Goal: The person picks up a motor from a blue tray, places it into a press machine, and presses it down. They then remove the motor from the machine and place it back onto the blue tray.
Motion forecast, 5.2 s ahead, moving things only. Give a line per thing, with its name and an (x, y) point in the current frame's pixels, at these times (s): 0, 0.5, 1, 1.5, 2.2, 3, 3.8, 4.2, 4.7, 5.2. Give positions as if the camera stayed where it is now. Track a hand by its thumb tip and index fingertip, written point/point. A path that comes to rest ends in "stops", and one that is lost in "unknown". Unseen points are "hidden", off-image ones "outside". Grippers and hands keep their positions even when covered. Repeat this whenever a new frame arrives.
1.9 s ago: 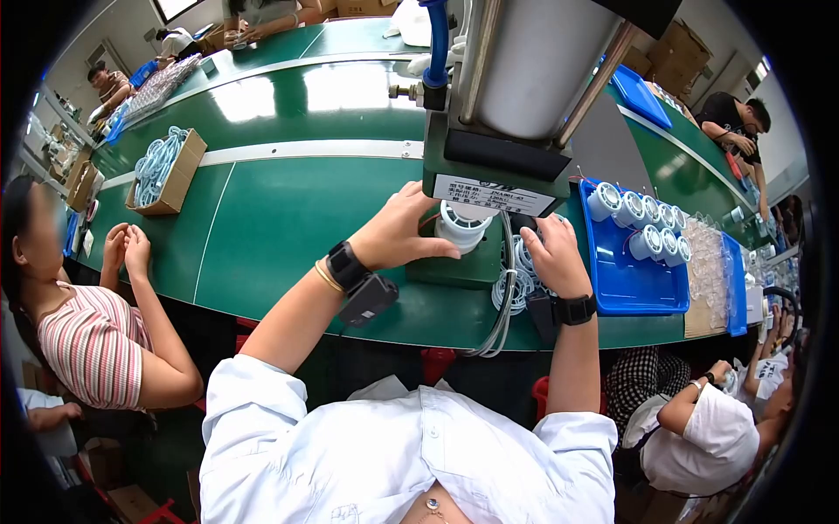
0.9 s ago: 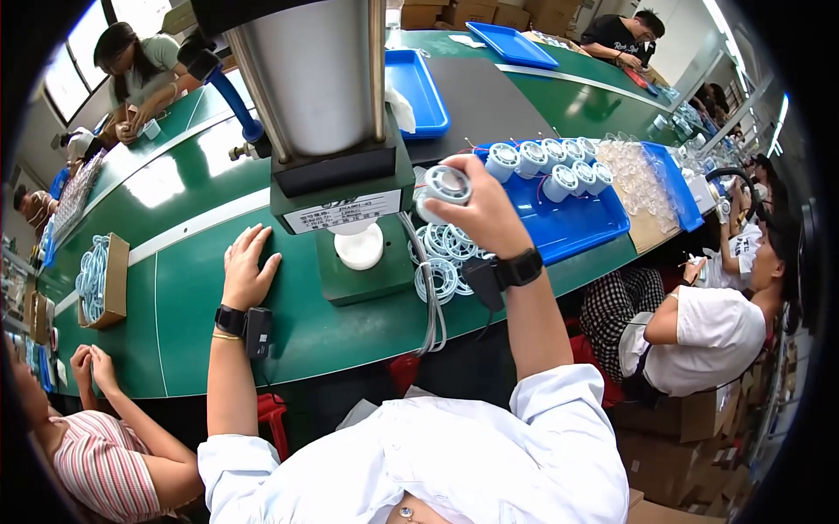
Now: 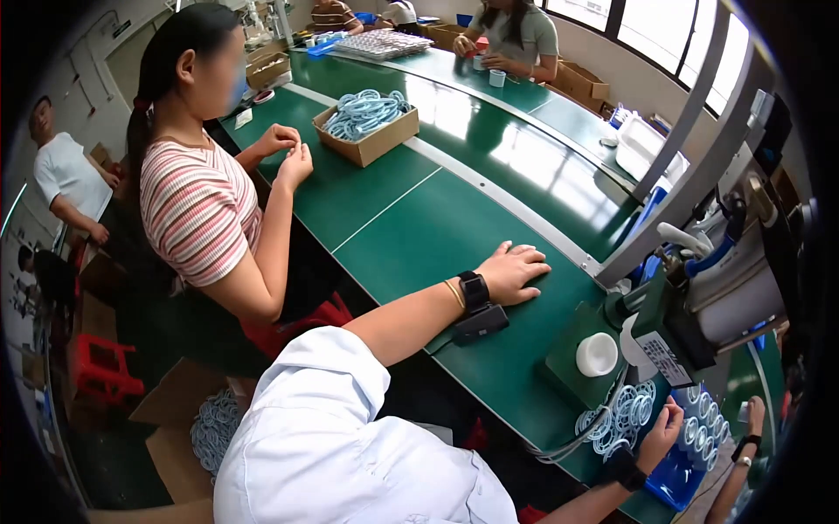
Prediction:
blue plastic tray: (735, 491) (735, 491) (735, 491) (735, 491) (735, 491) (710, 485) (706, 478) (648, 508) (681, 460) (687, 436)
right hand: (664, 410)/(663, 409) (668, 406)/(665, 405) (669, 408)/(665, 408) (668, 407)/(664, 407) (658, 404)/(656, 403) outside/(657, 503) outside outside (668, 514)/(667, 500) (659, 493)/(669, 495)

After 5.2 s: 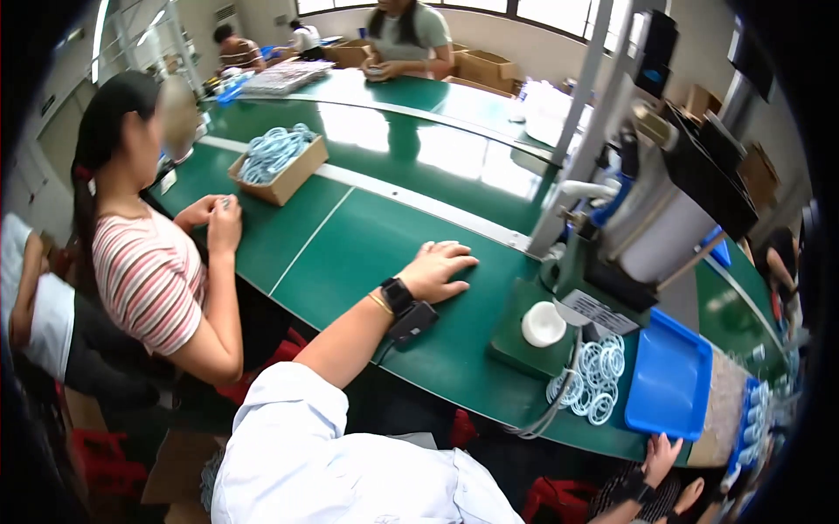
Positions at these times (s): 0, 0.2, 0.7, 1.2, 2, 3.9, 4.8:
left hand: (462, 287)/(474, 262) (459, 286)/(469, 261) (465, 285)/(473, 259) (488, 288)/(496, 261) (479, 292)/(488, 264) unknown
right hand: (666, 435)/(678, 432) (669, 431)/(680, 434) (636, 348)/(633, 349) (631, 345)/(629, 348) (632, 354)/(627, 358) (637, 354)/(632, 358) (644, 358)/(638, 363)

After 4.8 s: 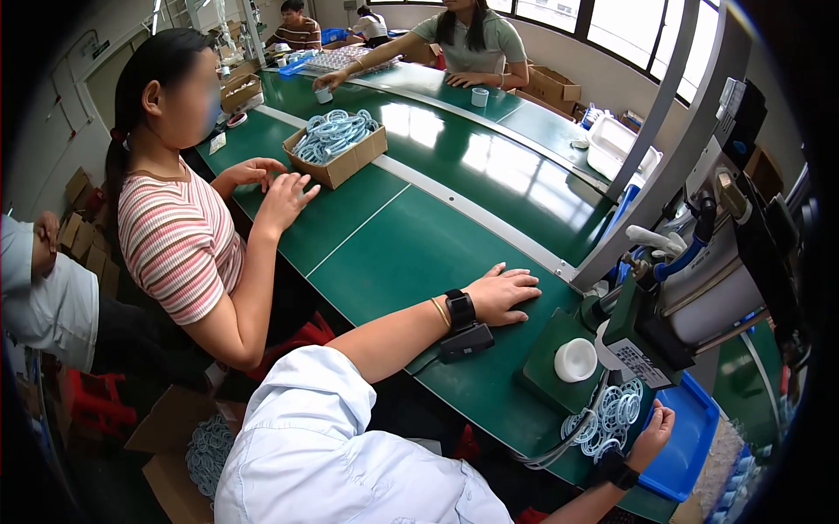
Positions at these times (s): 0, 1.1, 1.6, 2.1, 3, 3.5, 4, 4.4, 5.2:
light blue cylindrical motor: hidden (494, 264) (587, 355) (569, 358) (656, 387) (707, 425) stops
left hand: (522, 319)/(537, 293) (499, 290)/(510, 257) (581, 377)/(596, 340) (534, 306)/(543, 273) (497, 294)/(506, 275) (505, 292)/(501, 270) (499, 285)/(500, 265) (500, 290)/(504, 275) (495, 296)/(504, 272)
right hand: (661, 409)/(655, 413) (659, 404)/(654, 405) (667, 408)/(661, 407) (613, 385)/(618, 380) (653, 388)/(670, 374) (704, 427)/(715, 428) (645, 395)/(652, 392) (640, 393)/(644, 394) (641, 399)/(643, 401)

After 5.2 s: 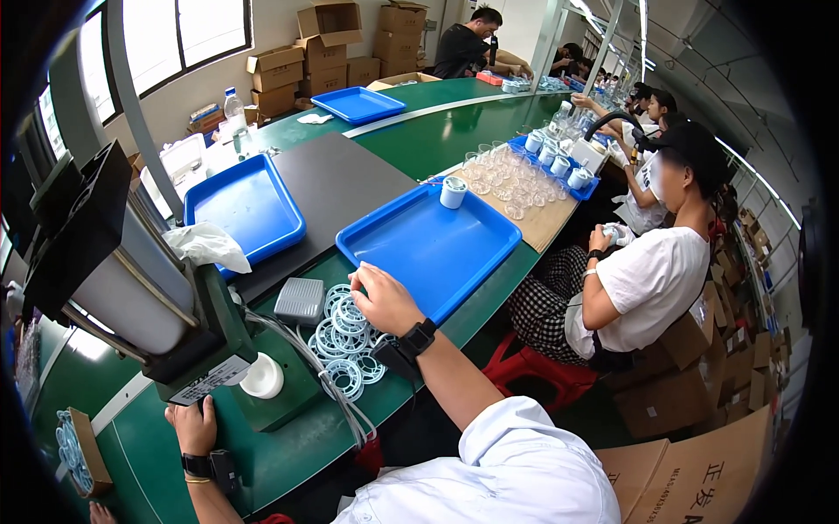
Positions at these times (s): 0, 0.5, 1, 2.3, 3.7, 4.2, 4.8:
left hand: (208, 405)/(190, 385) (208, 405)/(193, 383) (208, 404)/(196, 382) (208, 406)/(195, 387) (224, 398)/(211, 373) stops
right hand: (356, 292)/(360, 289) (356, 293)/(360, 289) (355, 294)/(359, 291) (353, 300)/(357, 297) (372, 289)/(375, 288) stops

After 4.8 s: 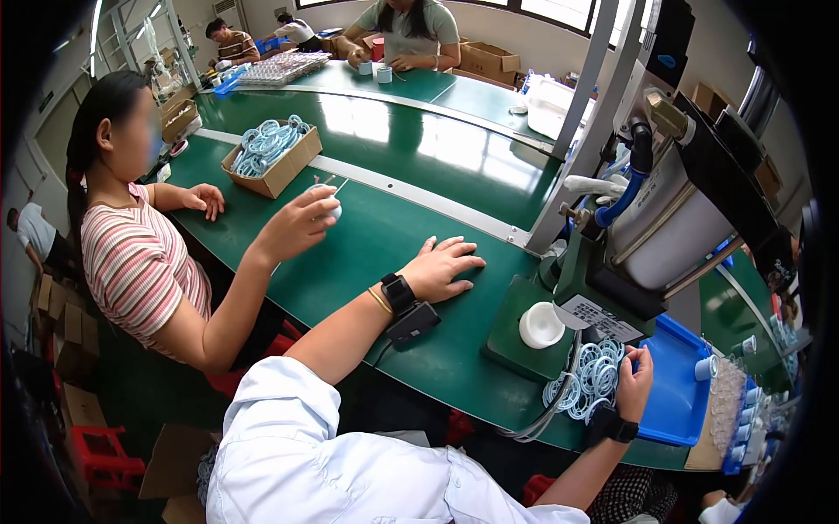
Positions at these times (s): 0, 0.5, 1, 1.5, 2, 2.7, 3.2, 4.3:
light blue cylindrical motor: (326, 204) (355, 226) (384, 247) (464, 275) (545, 315) (539, 320) (597, 309) (695, 361)
left hand: (467, 288)/(481, 264) (383, 224)/(390, 198) (382, 272)/(382, 224) (470, 308)/(475, 261) (553, 343)/(558, 302) (460, 277)/(461, 246) (447, 274)/(454, 245) (465, 279)/(471, 250)
right hand: (629, 358)/(630, 361) (627, 358)/(629, 362) (629, 355)/(630, 359) (623, 357)/(626, 358) (623, 349)/(621, 348) (592, 346)/(592, 330) (577, 319)/(607, 285) (632, 368)/(626, 361)

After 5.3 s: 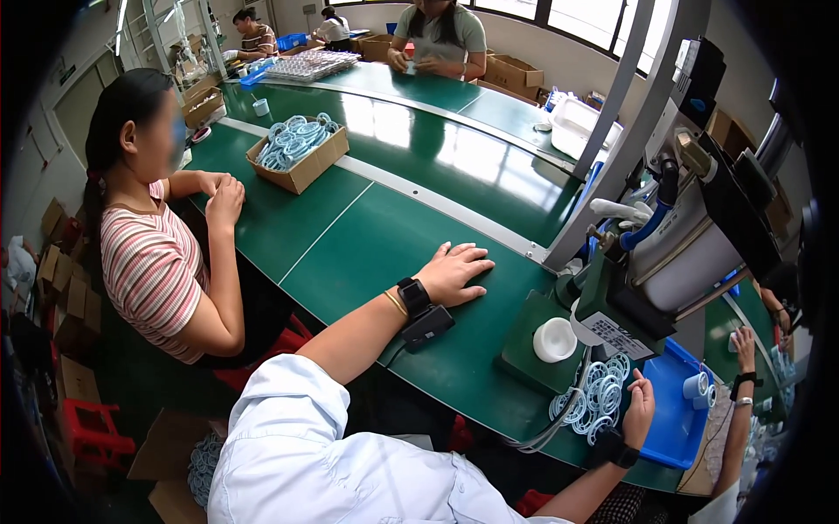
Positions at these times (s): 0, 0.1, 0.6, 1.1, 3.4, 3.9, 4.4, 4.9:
light blue cylindrical motor: (229, 191) (229, 191) (229, 191) (229, 191) (229, 191) (229, 191) (294, 230) (369, 271)

